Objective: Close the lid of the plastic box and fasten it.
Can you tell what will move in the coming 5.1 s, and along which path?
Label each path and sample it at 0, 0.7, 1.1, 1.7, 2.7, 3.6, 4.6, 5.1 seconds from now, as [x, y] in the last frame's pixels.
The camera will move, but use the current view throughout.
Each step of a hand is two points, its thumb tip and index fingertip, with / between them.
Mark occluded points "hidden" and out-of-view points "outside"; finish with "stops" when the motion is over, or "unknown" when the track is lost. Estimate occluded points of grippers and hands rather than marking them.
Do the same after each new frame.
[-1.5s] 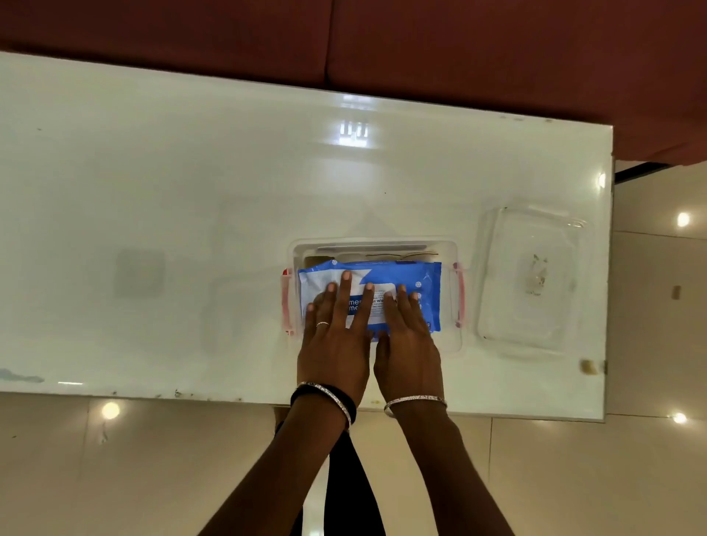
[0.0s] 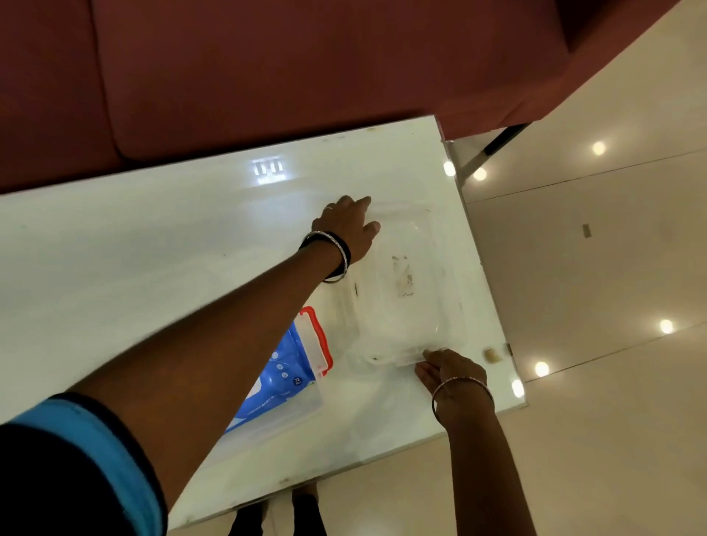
clear plastic lid: [402, 282] [298, 314] [185, 388] [196, 397] [207, 388] [199, 392] [204, 389] [133, 380]
clear plastic box with red latches: [276, 381] [276, 381] [276, 381] [276, 381] [276, 381] [276, 381] [266, 360] [221, 344]
blue wet wipe pack: [272, 378] [272, 378] [272, 378] [272, 378] [272, 378] [272, 378] [272, 378] [217, 353]
left hand: [373, 222]/[364, 196] [184, 317]/[167, 269] [100, 437]/[36, 369] [98, 424]/[62, 377] [101, 411]/[102, 407] [95, 409]/[97, 404] [103, 414]/[92, 392] [9, 398]/outside
right hand: [421, 357]/[429, 352] [437, 325]/[431, 306] [304, 350]/[326, 313] [301, 356]/[317, 338] [299, 357]/[320, 336] [296, 363]/[298, 361] [312, 353]/[318, 323] [261, 345]/[272, 316]

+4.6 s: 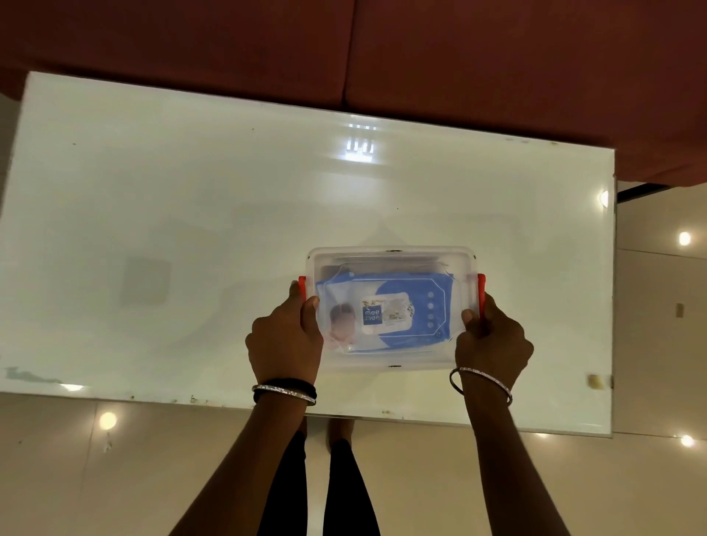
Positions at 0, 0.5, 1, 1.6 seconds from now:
clear plastic lid: [392, 308] [360, 279] [330, 242] [329, 243]
clear plastic box with red latches: [392, 311] [369, 282] [345, 250] [342, 255]
blue wet wipe pack: [384, 313] [358, 288] [335, 255] [334, 259]
left hand: [313, 297]/[300, 279] [272, 258]/[260, 239] [245, 221]/[235, 202] [251, 234]/[232, 199]
right hand: [473, 314]/[482, 293] [446, 292]/[460, 271] [415, 257]/[429, 237] [411, 256]/[428, 224]

